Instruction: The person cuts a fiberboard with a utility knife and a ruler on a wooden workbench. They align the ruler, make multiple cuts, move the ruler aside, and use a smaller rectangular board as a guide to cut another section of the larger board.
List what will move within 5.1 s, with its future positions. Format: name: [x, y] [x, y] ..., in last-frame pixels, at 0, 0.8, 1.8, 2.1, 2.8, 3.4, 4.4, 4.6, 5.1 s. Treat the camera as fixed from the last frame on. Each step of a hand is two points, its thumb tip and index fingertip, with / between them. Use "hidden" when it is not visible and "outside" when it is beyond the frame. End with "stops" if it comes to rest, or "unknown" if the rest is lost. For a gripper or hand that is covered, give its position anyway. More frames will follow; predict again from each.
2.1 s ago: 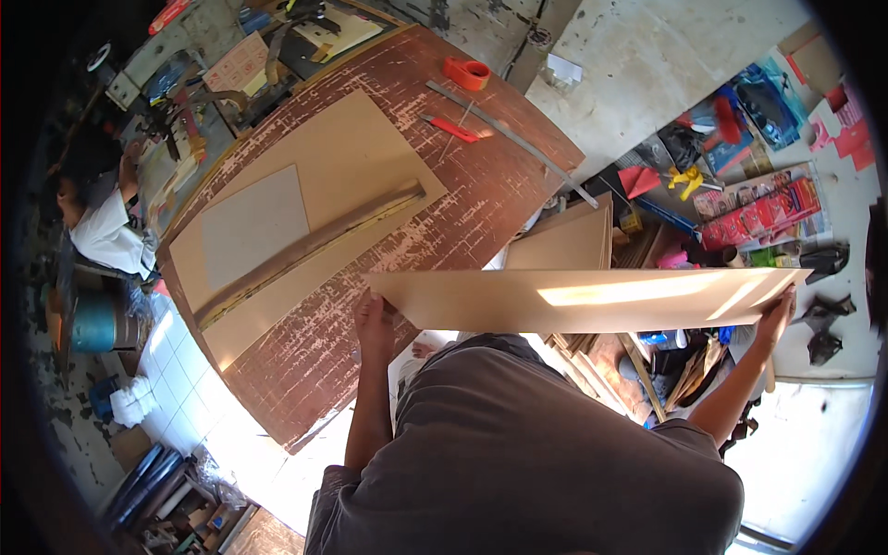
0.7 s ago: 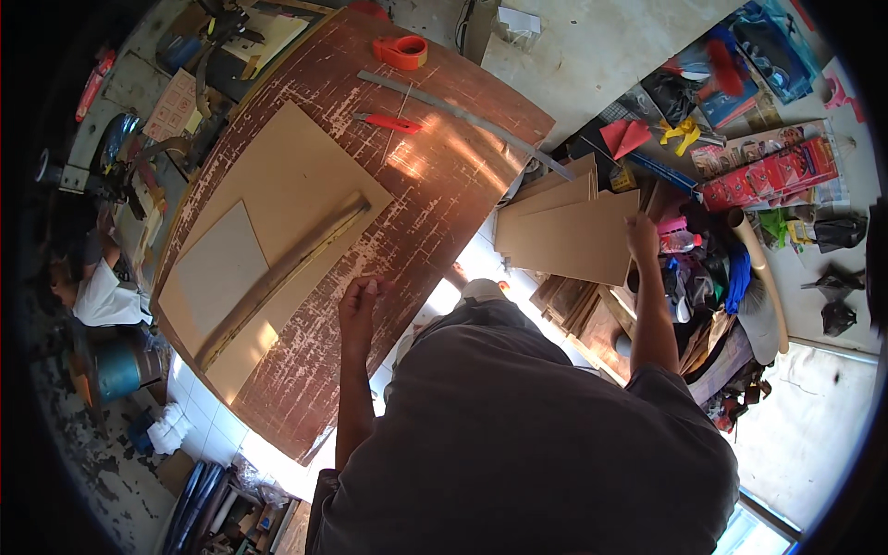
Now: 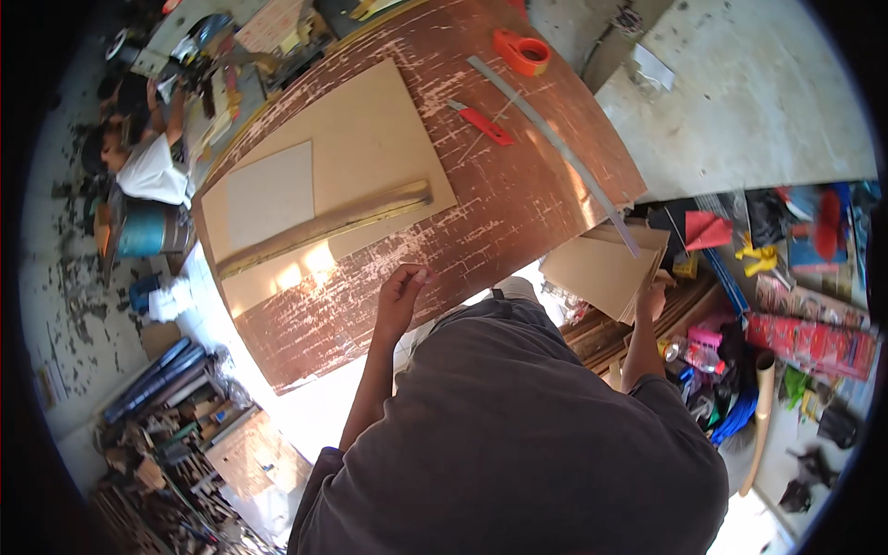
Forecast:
long brown fiberboard strip: [599, 275] [551, 292] stops
long yellowish-brown ruler: [322, 228] [322, 228] [305, 227] [308, 230] [315, 235] [320, 231] [323, 236] [326, 254] [355, 227]
small grey rectangular board: [271, 194] [271, 194] [271, 194] [297, 180] [244, 204] [266, 286] [258, 285] [253, 282] [246, 300]
left hand: [421, 273]/[428, 272] [404, 292]/[411, 289] [250, 270]/[254, 266] [264, 215]/[239, 217] [209, 246]/[217, 250] [247, 345]/[252, 329] [241, 348]/[244, 332] [240, 348]/[244, 332] [241, 367]/[243, 349]
right hand: [650, 280]/[651, 286] [442, 159]/[444, 137] [393, 216]/[386, 184] [391, 220]/[384, 190] [384, 224]/[392, 201] [374, 210]/[391, 192] [375, 218]/[397, 205] [378, 236]/[401, 223] [461, 229]/[480, 230]

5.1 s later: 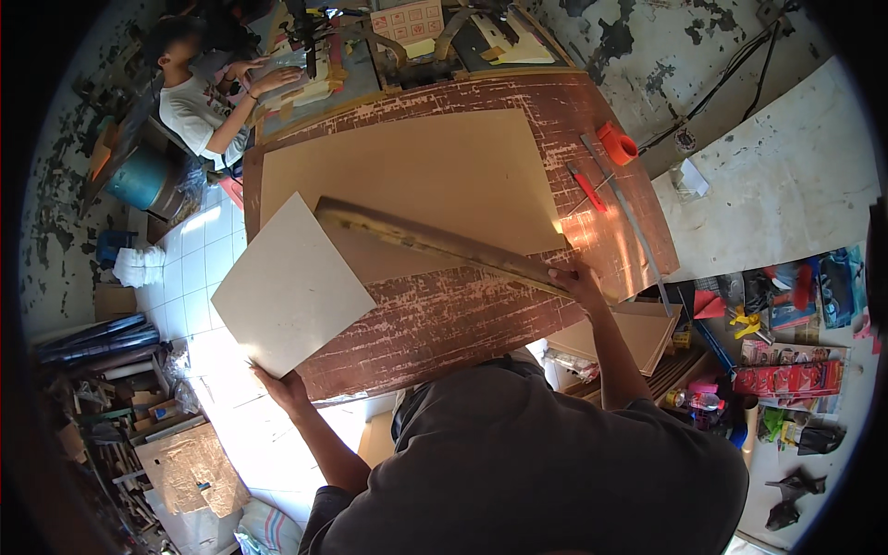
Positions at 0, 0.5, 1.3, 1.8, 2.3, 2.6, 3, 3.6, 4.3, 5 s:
long yellowish-brown ruler: [451, 246] [580, 163] [590, 182] [590, 173] stops
small grey rectangular board: [291, 287] [338, 279] [415, 300] [400, 346] [407, 358] [428, 334] [473, 277] [499, 231] [497, 235] [495, 237]
large brown fiberboard sheet: [408, 191] [408, 191] [408, 191] [405, 201] [424, 211] [431, 243] [422, 281] [449, 257] stops
left hand: [252, 368]/[254, 347] [284, 360]/[282, 340] [350, 385]/[349, 371] [363, 444]/[360, 423] [370, 456]/[368, 436] [356, 418]/[351, 401] [351, 296]/[360, 286] [436, 185]/[421, 184] stops
right hand: [552, 271]/[563, 276] [621, 240]/[620, 248] [618, 218]/[629, 211] [532, 215]/[538, 198] [544, 223]/[531, 213] [556, 249]/[542, 239] [552, 268]/[547, 269] [545, 241]/[542, 241] [508, 174]/[514, 156] [508, 167]/[511, 159]

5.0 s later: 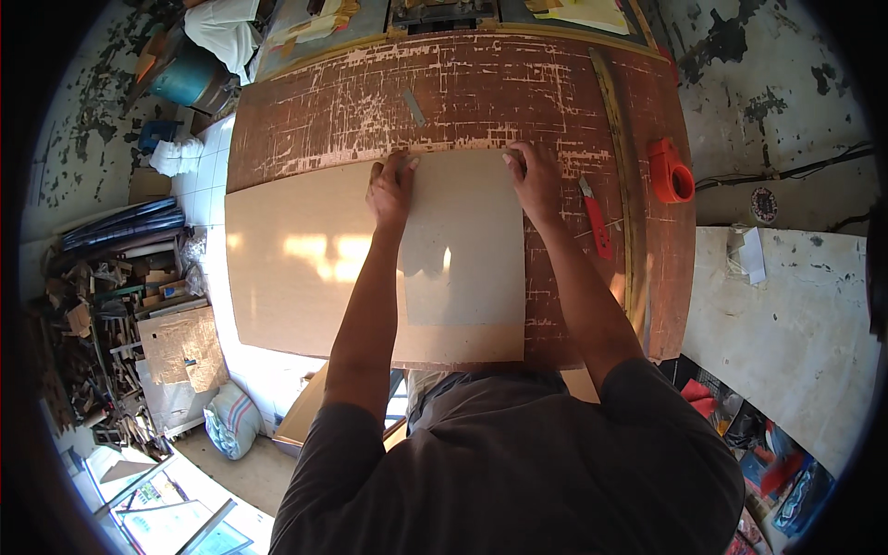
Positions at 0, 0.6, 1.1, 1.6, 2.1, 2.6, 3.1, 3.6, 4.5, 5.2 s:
red utility knife: [594, 218] [594, 218] [594, 218] [594, 218] [594, 218] [594, 218] [594, 218] [594, 218] [594, 218] [587, 197]
left hand: [415, 162]/[403, 152] [415, 162]/[398, 153] [419, 158]/[400, 153] [419, 155]/[402, 152] [417, 157]/[400, 155] [416, 155]/[398, 153] [414, 153]/[398, 151] [426, 162]/[398, 151] [463, 227]/[453, 194] [504, 276]/[500, 239]
right hand: [507, 156]/[514, 146] [506, 155]/[517, 146] [513, 154]/[520, 145] [515, 152]/[520, 145] [517, 151]/[522, 147] [516, 147]/[518, 145] [515, 148]/[519, 143] [515, 148]/[519, 144] [516, 148]/[519, 145] [577, 189]/[595, 180]

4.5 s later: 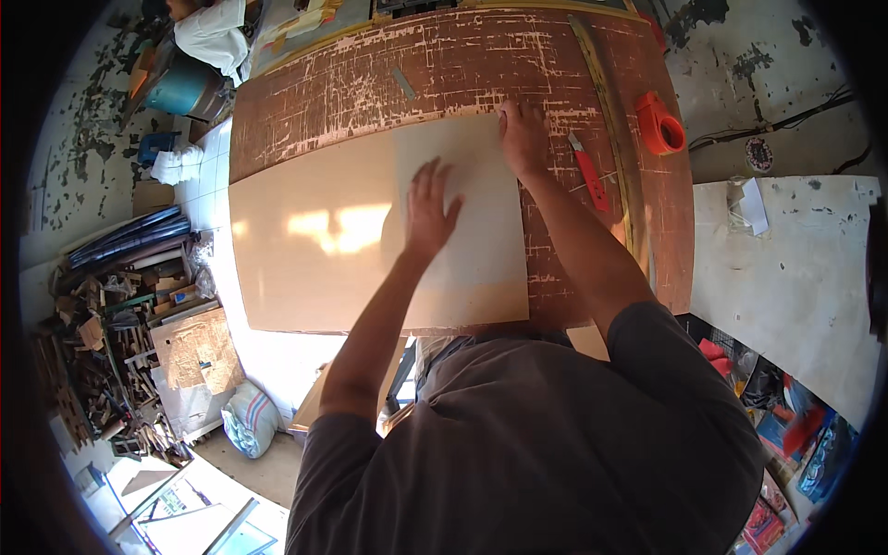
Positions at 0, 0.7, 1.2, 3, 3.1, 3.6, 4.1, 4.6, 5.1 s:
red utility knife: [588, 173] [577, 152] [583, 212] [549, 278] [547, 280] [547, 278] [551, 275] [545, 277] [540, 276]
left hand: [459, 193]/[446, 160] [504, 238]/[496, 201] unknown
right hand: [504, 114]/[507, 110] [568, 148]/[584, 138] [582, 214]/[583, 205] [549, 290]/[554, 275] [546, 290]/[551, 275] [543, 288]/[551, 273] [552, 288]/[555, 273] [543, 289]/[548, 272] [543, 288]/[549, 272]

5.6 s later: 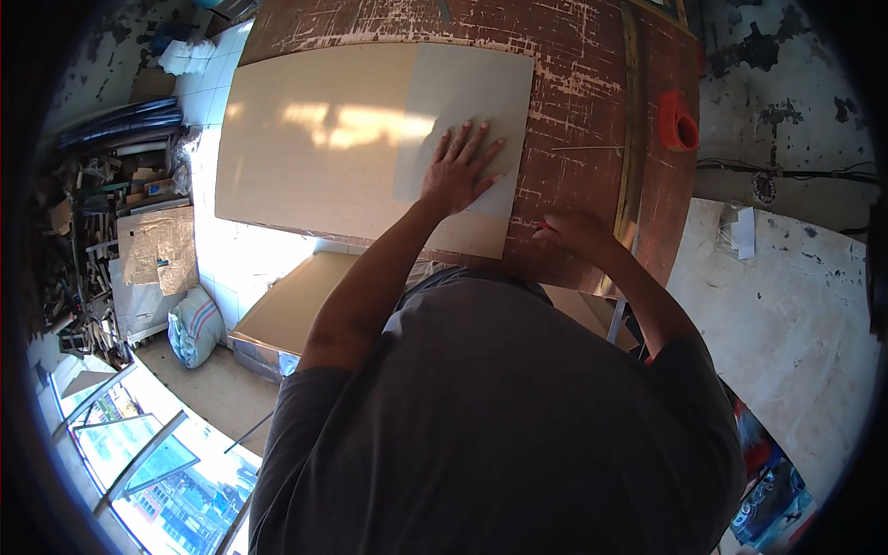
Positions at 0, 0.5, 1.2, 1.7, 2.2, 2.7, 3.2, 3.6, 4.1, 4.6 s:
small grey rectangular board: [465, 119] [465, 119] [459, 127] [359, 123] [357, 117] [364, 122] [358, 124] [360, 121] [364, 122] [348, 118]
red utility knife: [547, 228] [536, 204] [544, 177] [428, 179] [435, 167] [441, 49] [443, 49] [452, 44] [455, 45] [448, 39]
left hand: [496, 175]/[502, 140] [424, 142]/[422, 125] [396, 165]/[396, 161] [307, 164]/[304, 149] [305, 146]/[304, 140] [346, 66]/[341, 47] [346, 67]/[339, 51] [348, 62]/[338, 48] [349, 62]/[338, 48] [371, 130]/[371, 98]
right hand: [538, 237]/[549, 224] [526, 207]/[525, 216] [521, 186]/[523, 188] [414, 189]/[418, 189] [421, 167]/[432, 166] [423, 51]/[436, 43] [426, 56]/[436, 49] [434, 52]/[446, 47] [434, 52]/[446, 45] [425, 50]/[438, 42]

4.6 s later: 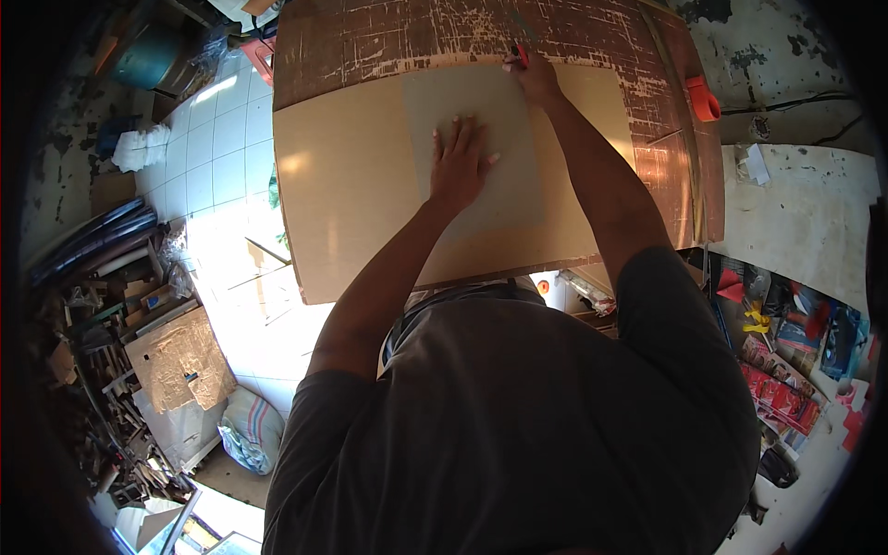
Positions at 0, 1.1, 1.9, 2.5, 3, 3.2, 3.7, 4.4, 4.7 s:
red utility knife: [522, 55] [509, 234] [501, 224] [500, 228] [497, 224] [502, 224] [558, 217] [561, 130] [536, 133]
right hand: [502, 68]/[508, 59] [523, 237]/[528, 230] [518, 224]/[517, 216] [517, 227]/[517, 220] [514, 224]/[515, 217] [520, 222]/[521, 217] [563, 220]/[560, 211] [552, 138]/[541, 136] [526, 142]/[518, 136]

